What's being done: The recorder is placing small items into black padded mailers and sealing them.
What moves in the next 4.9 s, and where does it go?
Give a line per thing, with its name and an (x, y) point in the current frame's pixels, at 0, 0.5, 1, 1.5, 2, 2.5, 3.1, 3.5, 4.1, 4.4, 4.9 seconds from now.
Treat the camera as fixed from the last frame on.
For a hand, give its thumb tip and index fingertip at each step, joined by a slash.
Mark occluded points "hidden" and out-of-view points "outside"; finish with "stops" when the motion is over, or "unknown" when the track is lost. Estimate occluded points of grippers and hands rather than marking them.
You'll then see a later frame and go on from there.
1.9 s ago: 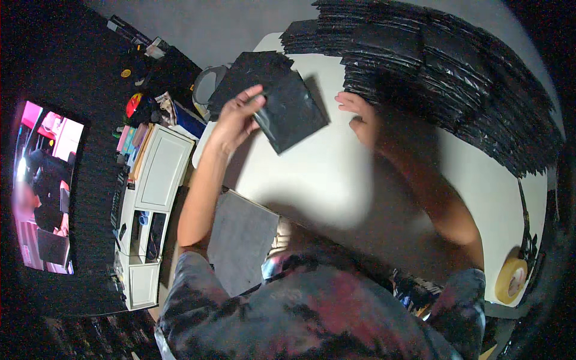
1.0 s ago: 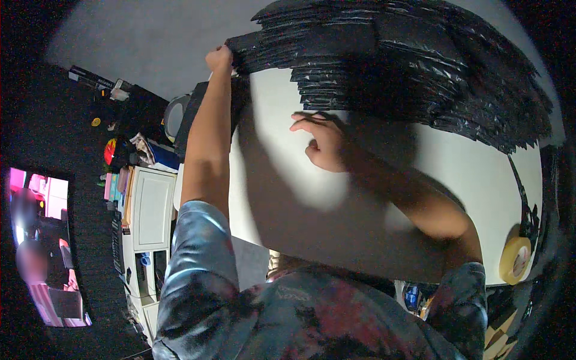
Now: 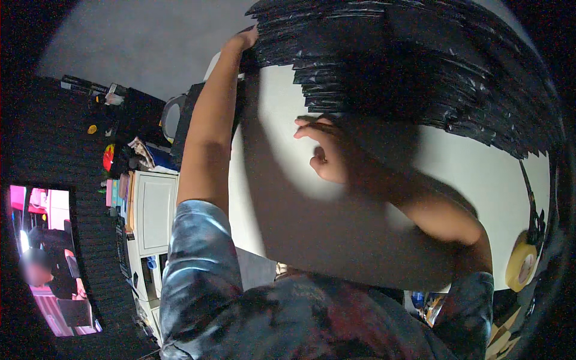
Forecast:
black plastic mailer: (256, 43) (252, 48) (244, 44) (224, 46) (201, 49) (178, 55) (236, 42) (233, 42) (236, 42) (237, 40) (238, 38)
left hand: outside (255, 24)/(250, 24) (249, 29)/(243, 27) (193, 49)/(179, 41) (226, 29)/(212, 27) (193, 42)/(197, 50) (232, 29)/(233, 39) (253, 77)/(252, 73) (245, 74)/(247, 73) stops
right hand: (312, 150)/(292, 134) (318, 144)/(297, 130) (313, 144)/(293, 128) (277, 158)/(248, 147) (300, 156)/(278, 144) (280, 163)/(258, 150) (312, 148)/(293, 132) (311, 145)/(292, 130) stops

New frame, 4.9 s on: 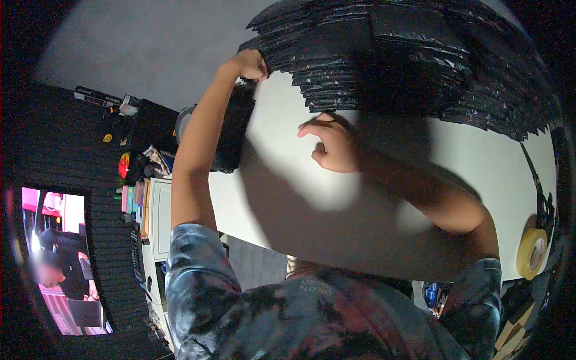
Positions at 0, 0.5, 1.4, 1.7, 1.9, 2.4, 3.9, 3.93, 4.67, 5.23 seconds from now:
orange packet in clear wrap: hidden hidden hidden hidden hidden hidden hidden hidden (497, 320) (468, 227)
orange packet in clear wrap: hidden hidden hidden hidden hidden hidden hidden hidden (515, 307) (506, 185)
left hand: (261, 80)/(262, 77) (294, 117)/(293, 116) (306, 128)/(314, 116) (285, 113)/(294, 102) (292, 113)/(301, 102) (275, 114)/(283, 102) (285, 119)/(294, 107) (283, 119)/(292, 107) (285, 121)/(295, 110) (296, 123)/(308, 109)
right hand: (320, 145)/(303, 134) (317, 147)/(304, 133) (422, 200)/(424, 204) (518, 286)/(513, 280) (477, 292)/(473, 289) (456, 285)/(457, 283) (445, 284)/(449, 282) (442, 285)/(446, 283) (510, 323)/(516, 320) (530, 205)/(540, 193)

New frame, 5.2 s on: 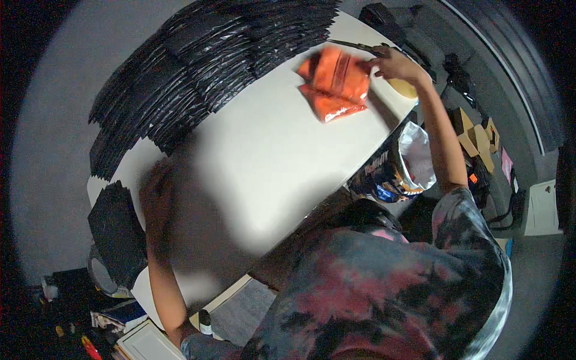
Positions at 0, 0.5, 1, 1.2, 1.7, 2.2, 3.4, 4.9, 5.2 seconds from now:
orange packet in clear wrap: (333, 102) (321, 104) (304, 108) (304, 108) (304, 108) (299, 112) (253, 131) (230, 146) (233, 144)
orange packet in clear wrap: (315, 68) (310, 70) (303, 71) (303, 71) (313, 75) (328, 71) stops
orange packet in clear wrap: (344, 74) (344, 73) (343, 72) (338, 81) (365, 67) stops
left hand: (166, 182)/(166, 164) (165, 184)/(166, 169) (168, 181)/(167, 168) (166, 182)/(165, 168) (168, 181)/(167, 167) (167, 181)/(166, 167) (166, 184)/(166, 167) (193, 197)/(181, 177) (200, 200)/(184, 175)

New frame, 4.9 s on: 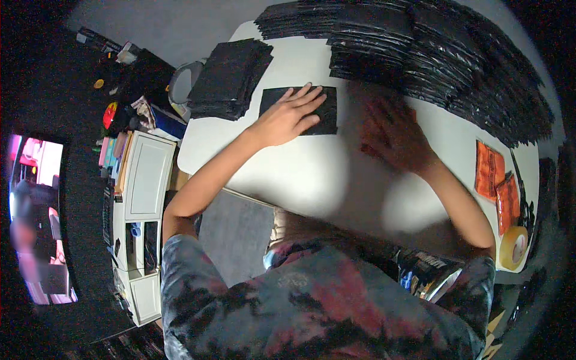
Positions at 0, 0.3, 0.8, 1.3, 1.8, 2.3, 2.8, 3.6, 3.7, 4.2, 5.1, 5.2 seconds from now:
black plastic mailer: (300, 111) (300, 111) (296, 110) (293, 111) (293, 111) (293, 111) (293, 111) (291, 117) (289, 122) (296, 120) (289, 115) (285, 113)
orange packet in clear wrap: (387, 130) (391, 133) (387, 139) (395, 142) (395, 136) (381, 119) (370, 107) (345, 91) (341, 95) (346, 92) (345, 108) (344, 113)
left hand: (316, 120)/(324, 97) (317, 127)/(327, 99) (324, 128)/(330, 94) (351, 163)/(354, 144) (356, 148)/(358, 136) (349, 113)/(346, 95) (340, 101)/(341, 81) (303, 123)/(298, 118) (302, 123)/(297, 116) (304, 105)/(299, 99) (290, 87)/(288, 79) (287, 86)/(285, 78)
right hand: (368, 143)/(372, 105) (366, 143)/(372, 105) (368, 121)/(367, 103) (387, 166)/(386, 142) (387, 143)/(387, 132) (379, 115)/(378, 99) (367, 118)/(368, 92) (356, 95)/(358, 85) (355, 94)/(355, 85) (358, 88)/(355, 79) (351, 100)/(352, 90) (351, 103)/(352, 93)

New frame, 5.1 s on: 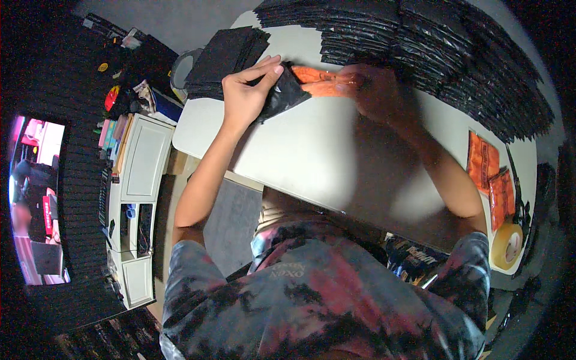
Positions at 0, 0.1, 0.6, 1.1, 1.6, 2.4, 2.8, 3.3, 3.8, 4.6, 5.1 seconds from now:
black plastic mailer: (277, 94) (274, 92) (292, 102) (301, 95) (298, 109) (280, 69) (271, 69) (273, 51) (271, 59) (296, 76) (274, 70)
orange packet in clear wrap: (324, 82) (322, 86) (334, 87) (340, 82) hidden hidden hidden hidden hidden hidden hidden
left hand: (280, 69)/(278, 61) (277, 68)/(276, 61) (307, 84)/(306, 75) (323, 78)/(325, 70) (310, 97)/(303, 80) (277, 67)/(272, 72) (247, 48)/(249, 51) (273, 87)/(265, 60) (254, 59)/(254, 59) (286, 85)/(260, 45) (251, 58)/(253, 60)
right hand: (339, 83)/(341, 73) (339, 86)/(340, 77) (332, 87)/(330, 78) (339, 90)/(333, 74) (336, 92)/(337, 84) (282, 45)/(285, 35) (285, 73)/(286, 64) (287, 58)/(293, 37) (285, 62)/(286, 55) (290, 52)/(295, 43) (292, 70)/(305, 66)

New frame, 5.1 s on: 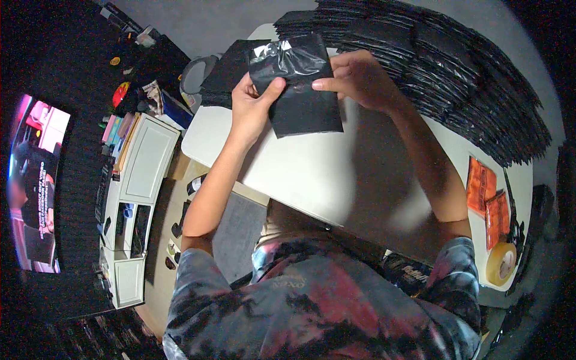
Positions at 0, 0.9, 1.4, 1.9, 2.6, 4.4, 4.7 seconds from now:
black plastic mailer: (297, 88) (297, 93) (304, 92) (304, 102) (305, 96) (298, 91) (300, 110)
left hand: (276, 73)/(277, 75) (279, 78)/(285, 79) (276, 74)/(275, 92) (277, 81)/(260, 103) (272, 79)/(275, 82) (280, 86)/(264, 101) (277, 82)/(269, 94)
right hand: (314, 89)/(324, 86) (313, 72)/(320, 82) (317, 75)/(331, 83) (321, 79)/(333, 81) (324, 73)/(339, 77) (323, 80)/(329, 75) (323, 84)/(336, 83)

